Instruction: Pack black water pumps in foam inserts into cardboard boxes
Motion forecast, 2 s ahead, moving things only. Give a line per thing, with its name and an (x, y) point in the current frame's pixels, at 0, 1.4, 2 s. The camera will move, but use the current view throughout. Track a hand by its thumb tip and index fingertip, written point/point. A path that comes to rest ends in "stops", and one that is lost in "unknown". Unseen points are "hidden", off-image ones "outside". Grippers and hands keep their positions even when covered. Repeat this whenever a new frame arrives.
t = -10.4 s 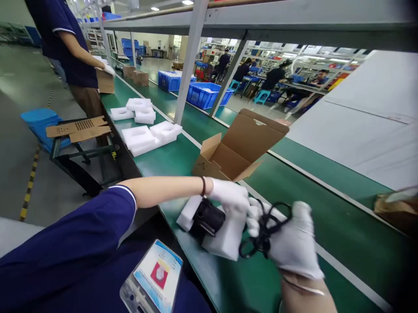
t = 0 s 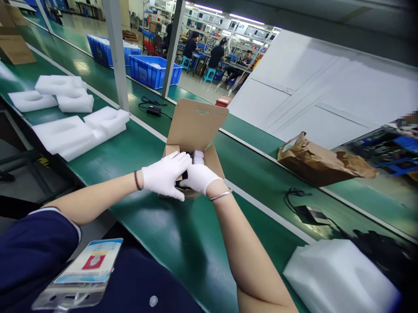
brown cardboard box: (191, 161) (184, 173) (184, 173)
left hand: (182, 199)/(188, 170) (172, 189)/(171, 181) (178, 196)/(169, 179)
right hand: (181, 186)/(182, 169) (187, 189)/(189, 188) (183, 189)/(182, 184)

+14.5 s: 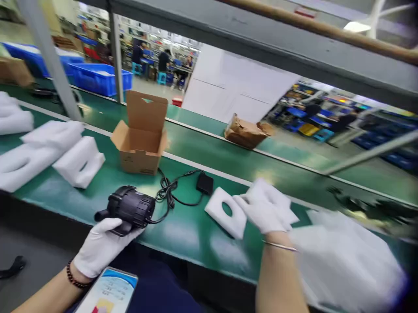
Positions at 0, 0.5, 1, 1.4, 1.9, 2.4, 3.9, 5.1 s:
black water pump: (129, 209) (129, 203) (129, 197) (129, 196) (123, 197) (117, 198) (130, 200) (130, 200)
white foam insert: (80, 162) (80, 162) (80, 162) (80, 162) (88, 178) (98, 197) (109, 201) (109, 201)
white foam insert: (226, 211) (250, 175) (148, 204) (148, 201) (144, 199) (141, 196) (150, 199) (150, 199)
black power adapter with cord: (204, 183) (204, 183) (204, 183) (204, 183) (204, 183) (204, 183) (196, 192) (198, 206)
right hand: (232, 194)/(236, 201) (213, 192)/(223, 182) (157, 184)/(142, 191) (151, 181)/(151, 180) unknown

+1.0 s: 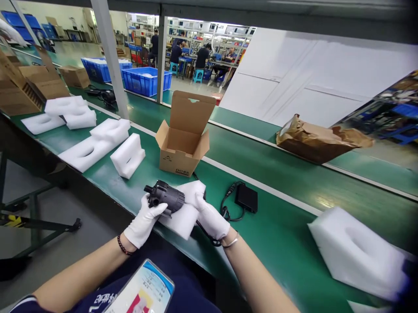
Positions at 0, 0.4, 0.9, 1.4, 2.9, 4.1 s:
black water pump: (166, 197) (166, 196) (161, 196) (156, 196) (168, 201) (168, 201)
white foam insert: (128, 156) (128, 156) (133, 172) (140, 192) (152, 199) (152, 199)
white foam insert: (185, 209) (184, 206) (181, 203) (179, 200) (189, 205) (189, 205)
black power adapter with cord: (246, 197) (246, 197) (246, 197) (246, 197) (237, 207) (238, 224)
right hand: (196, 190)/(178, 193) (189, 185)/(187, 183) unknown

